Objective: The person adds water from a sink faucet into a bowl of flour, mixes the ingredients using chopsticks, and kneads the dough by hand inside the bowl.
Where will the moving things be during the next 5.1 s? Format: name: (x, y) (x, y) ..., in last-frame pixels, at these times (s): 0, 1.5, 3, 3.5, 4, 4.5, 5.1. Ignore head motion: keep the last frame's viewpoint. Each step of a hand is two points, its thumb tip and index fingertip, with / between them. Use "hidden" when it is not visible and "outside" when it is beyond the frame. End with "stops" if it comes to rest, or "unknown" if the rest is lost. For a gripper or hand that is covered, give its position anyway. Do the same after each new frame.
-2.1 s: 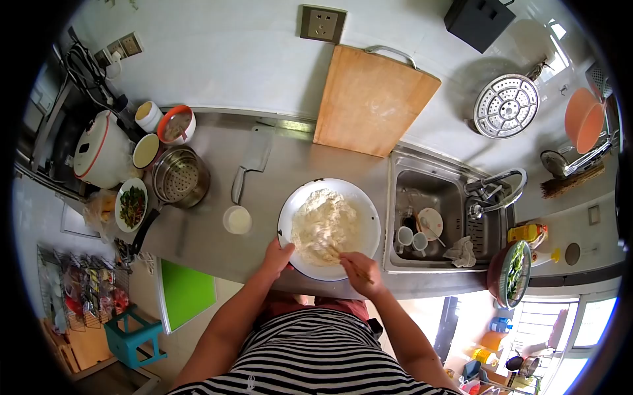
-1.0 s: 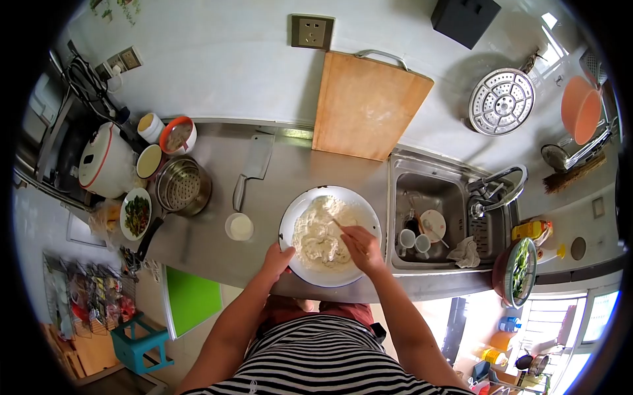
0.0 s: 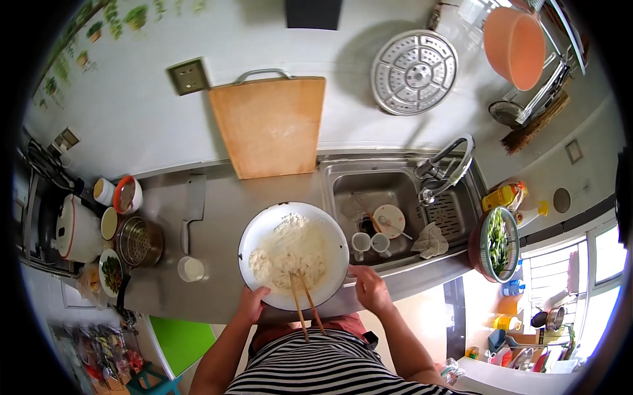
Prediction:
white enamel bowl: (294, 256) (409, 218) (424, 214) (426, 208) (410, 223) (377, 232) (277, 262)
pair of wooden chopsticks: (305, 304) (305, 304) (305, 304) (305, 304) (305, 304) (305, 304) (300, 285)
shaggy flour dough: (290, 257) (418, 212) (429, 212) (430, 206) (416, 221) (381, 230) (262, 265)
left hand: (267, 289)/(266, 278) (396, 243)/(392, 238) (407, 231)/(404, 227) (409, 222)/(406, 220) (394, 244)/(390, 239) (356, 259)/(353, 251) (251, 288)/(253, 277)
right hand: (361, 278)/(352, 268) (451, 157)/(449, 167) (448, 170)/(449, 167) (446, 172)/(448, 167) (449, 186)/(447, 181) (416, 270)/(413, 245) (287, 287)/(284, 281)

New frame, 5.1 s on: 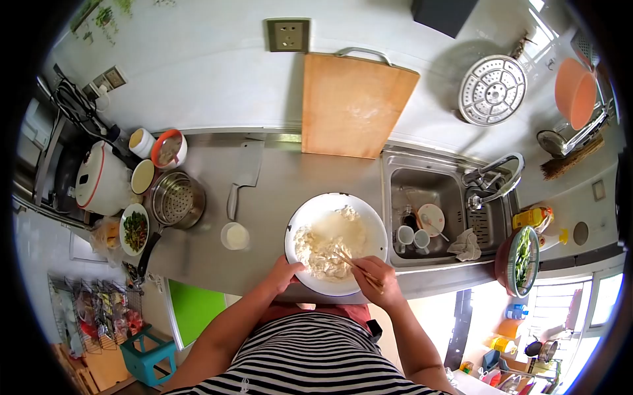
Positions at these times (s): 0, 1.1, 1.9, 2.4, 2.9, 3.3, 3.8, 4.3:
white enamel bowl: (335, 244) (324, 238) stops
pair of wooden chopsticks: (358, 270) (309, 242) (325, 250) (357, 242) (329, 261) (334, 237) (364, 254) (327, 245)
shaggy flour dough: (329, 244) (316, 234) (314, 237) stops
left hand: (304, 267)/(305, 256) (288, 267)/(295, 255) stops
right hand: (357, 269)/(356, 262) (319, 248)/(317, 244) (334, 250)/(332, 245) (361, 239)/(359, 237) (337, 260)/(336, 255) (340, 233)/(338, 230) (368, 249)/(366, 248) (332, 239)/(330, 238)

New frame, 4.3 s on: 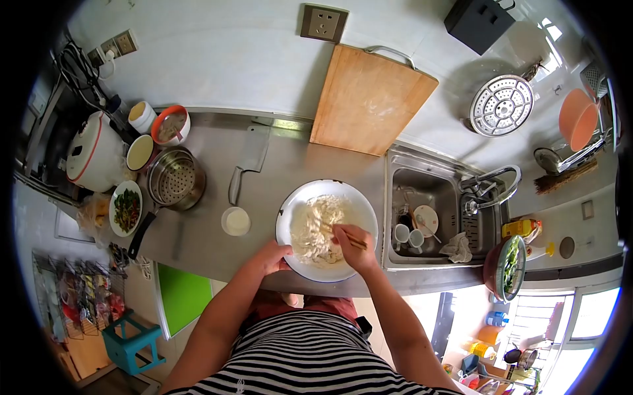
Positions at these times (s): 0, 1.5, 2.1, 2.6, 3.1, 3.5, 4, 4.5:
pair of wooden chopsticks: (343, 235) (362, 255) (386, 253) (348, 240) (367, 263) (384, 248) (391, 238) (379, 256)
right hand: (341, 231)/(339, 229) (359, 248)/(354, 248) (382, 244)/(377, 246) (354, 233)/(346, 232) (368, 256)/(362, 256) (382, 242)/(378, 242) (389, 233)/(384, 236) (379, 248)/(374, 254)

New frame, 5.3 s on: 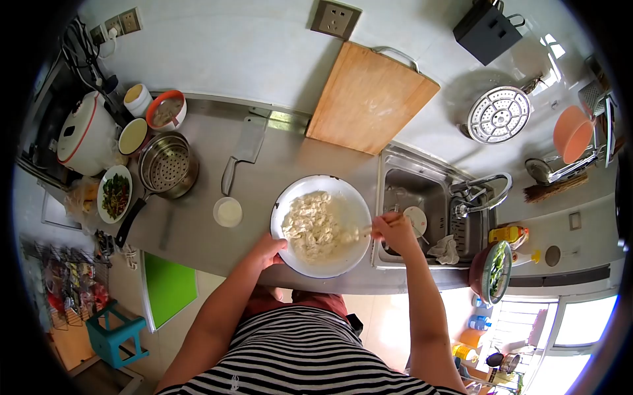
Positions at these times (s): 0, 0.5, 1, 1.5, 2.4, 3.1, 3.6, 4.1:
pair of wooden chopsticks: (377, 228) (380, 234) (371, 210) (361, 200) (370, 260) (361, 269) (342, 275) (339, 242)
right hand: (375, 222)/(375, 226) (377, 228)/(375, 233) (368, 205)/(368, 208) (359, 197)/(359, 196) (367, 251)/(362, 256) (365, 259)/(357, 263) (341, 275)/(339, 269) (341, 250)/(340, 242)

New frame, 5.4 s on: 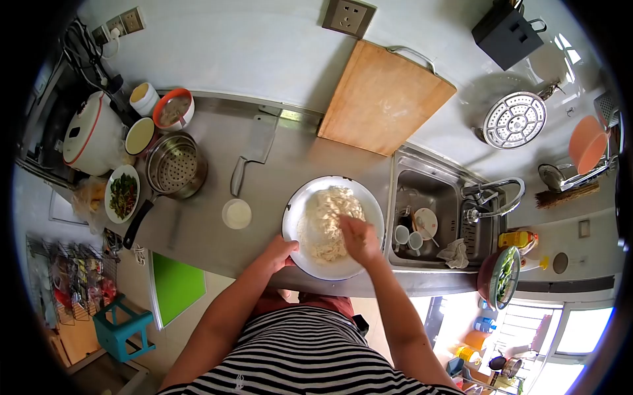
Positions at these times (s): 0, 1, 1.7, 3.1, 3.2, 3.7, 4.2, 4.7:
pair of wooden chopsticks: (347, 221) (370, 244) (378, 225) (355, 237) (358, 225) (351, 268) (384, 252) (356, 243)
shaggy flour dough: (332, 222) (334, 230) (336, 231) (324, 231) (324, 227) (322, 230) (331, 219) (329, 216)
right hand: (343, 224)/(340, 221) (365, 242)/(363, 240) (376, 227)/(374, 224) (354, 233)/(350, 230) (354, 221)/(352, 216) (350, 264)/(346, 262) (379, 244)/(375, 243) (356, 239)/(351, 235)

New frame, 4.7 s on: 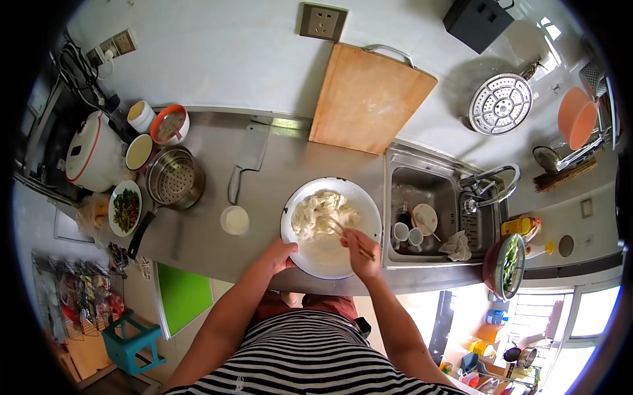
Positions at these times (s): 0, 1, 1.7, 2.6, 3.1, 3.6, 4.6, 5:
pair of wooden chopsticks: (351, 240) (357, 237) (349, 241) (369, 250) (365, 256) (341, 268) (336, 272) (354, 247)
shaggy flour dough: (322, 215) (322, 223) (323, 225) (323, 227) (323, 228) (324, 229) (324, 229) (318, 232)
right hand: (351, 236)/(346, 233) (356, 229)/(350, 225) (348, 235)/(341, 233) (367, 243)/(361, 243) (365, 247)/(358, 247) (335, 272)/(332, 263) (333, 272)/(330, 265) (350, 243)/(348, 240)

